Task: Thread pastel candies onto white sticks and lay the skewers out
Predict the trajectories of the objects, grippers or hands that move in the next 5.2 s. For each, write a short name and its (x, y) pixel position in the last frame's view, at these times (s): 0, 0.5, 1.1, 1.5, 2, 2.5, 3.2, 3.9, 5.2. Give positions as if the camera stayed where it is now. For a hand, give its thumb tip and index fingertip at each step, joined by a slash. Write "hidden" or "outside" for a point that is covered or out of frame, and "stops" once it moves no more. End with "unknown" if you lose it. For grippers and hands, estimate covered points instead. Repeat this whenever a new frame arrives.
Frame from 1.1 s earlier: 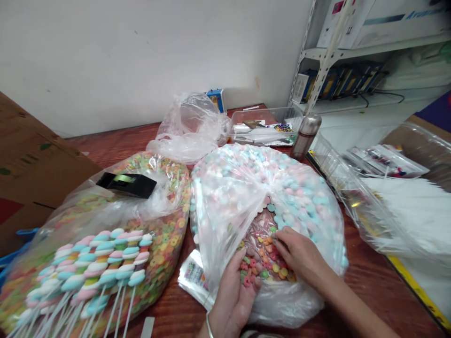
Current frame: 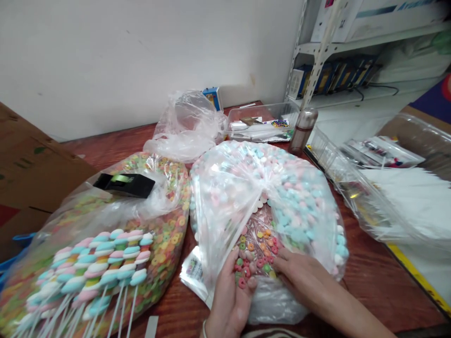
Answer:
handful of colorful ring candies: (244, 269) (245, 272) (246, 272) (247, 273) (254, 277) (253, 284) (252, 295) stops
left hand: (241, 248)/(243, 249) (242, 248)/(246, 252) (244, 245)/(248, 251) (247, 248)/(251, 254) (251, 252)/(255, 255) unknown
right hand: (279, 267)/(273, 271) (275, 238)/(274, 241) (262, 227)/(261, 231) (275, 241)/(275, 250) (267, 227)/(266, 233) (267, 230)/(265, 234) (272, 247)/(271, 251) (268, 255)/(267, 258) (269, 243)/(276, 251)

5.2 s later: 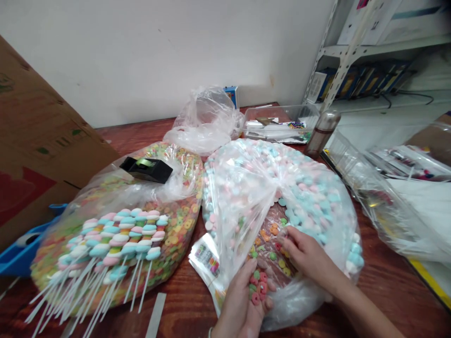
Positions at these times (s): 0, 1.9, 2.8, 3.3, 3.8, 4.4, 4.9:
handful of colorful ring candies: (258, 286) hidden (264, 256) (263, 259) (259, 258) stops
left hand: (257, 257)/(264, 264) (260, 239)/(264, 240) (262, 237)/(265, 238) (261, 238)/(264, 237) (257, 237)/(261, 234) (254, 241)/(258, 236) (254, 240)/(259, 235)
right hand: (279, 238)/(286, 247) (255, 262)/(254, 260) (287, 220)/(286, 225) (287, 228)/(281, 232) (280, 233)/(276, 236) (282, 233)/(282, 238) (286, 251)/(279, 250)

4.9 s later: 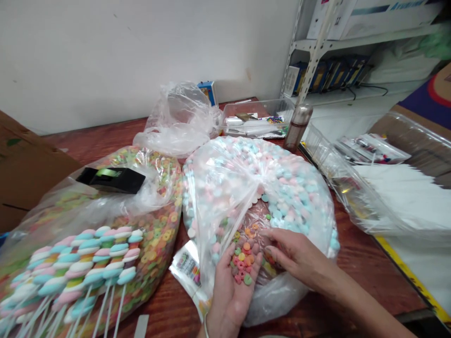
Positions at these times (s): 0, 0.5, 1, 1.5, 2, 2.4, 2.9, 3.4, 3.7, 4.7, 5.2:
handful of colorful ring candies: (243, 263) (245, 265) (237, 255) (245, 258) (246, 255) (247, 257) (248, 257) (245, 257) (243, 255) (237, 253) (237, 254)
left hand: (239, 244)/(244, 237) (242, 246)/(246, 243) (233, 235)/(238, 228) (242, 241)/(247, 235) (243, 237)/(246, 232) (244, 237)/(247, 234) (246, 238)/(250, 235) (242, 239)/(246, 235) (240, 238)/(242, 232) (231, 236)/(232, 230) (232, 236)/(234, 232)
right hand: (270, 251)/(263, 251) (300, 282)/(290, 274) (305, 272)/(285, 266) (279, 270)/(268, 268) (270, 227)/(269, 234) (279, 238)/(282, 245) (293, 234)/(285, 233) (274, 249)/(280, 257) (287, 237)/(284, 249) (261, 218)/(263, 222) (282, 207)/(274, 219)

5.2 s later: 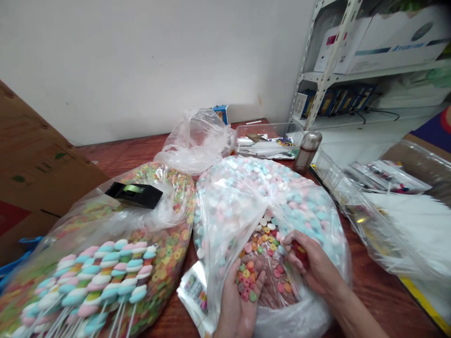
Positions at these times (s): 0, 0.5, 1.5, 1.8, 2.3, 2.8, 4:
handful of colorful ring candies: (247, 281) (248, 281) (256, 286) (260, 289) (267, 293) (266, 292) (261, 290)
left hand: (242, 260)/(245, 255) (242, 259)/(245, 255) (253, 262)/(257, 256) (252, 269)/(254, 260) (262, 268)/(267, 269) (261, 268)/(266, 266) (257, 268)/(263, 266)
right hand: (295, 234)/(286, 246) (271, 250)/(268, 251) (271, 267)/(274, 275) (246, 301)/(246, 300) (321, 307)/(316, 306) (310, 284)/(314, 298) (308, 278)/(312, 284)

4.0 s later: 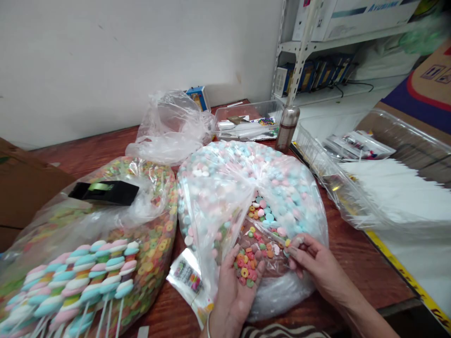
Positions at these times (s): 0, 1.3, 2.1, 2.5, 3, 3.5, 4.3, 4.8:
left hand: (242, 247)/(247, 244) (235, 247)/(240, 241) (234, 247)/(239, 243) (234, 247)/(242, 241) (234, 247)/(239, 243) (234, 247)/(238, 241) (237, 245)/(243, 242) (243, 243)/(245, 243)
right hand: (287, 247)/(291, 252) (257, 243)/(255, 245) (266, 232)/(268, 241) (264, 257)/(262, 257) (261, 247)/(267, 254) (255, 229)/(258, 240) (260, 232)/(260, 241) (276, 244)/(275, 248)

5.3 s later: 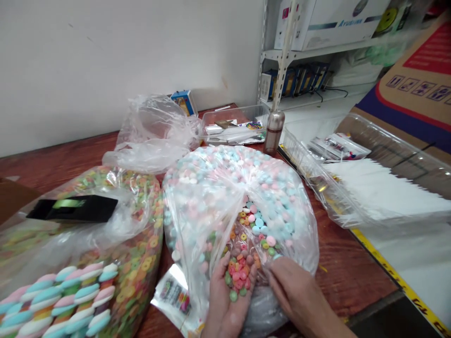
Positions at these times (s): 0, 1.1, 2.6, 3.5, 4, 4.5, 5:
left hand: (235, 254)/(237, 250) (234, 252)/(240, 251) (235, 254)/(241, 250) (237, 252)/(242, 247) (241, 252)/(247, 248) (236, 252)/(243, 248) (238, 251)/(243, 248)
right hand: (273, 273)/(267, 276) (269, 251)/(268, 255) (268, 266)/(264, 269) (286, 254)/(280, 251) (263, 282)/(255, 267) (273, 248)/(267, 247) (254, 268)/(249, 264)

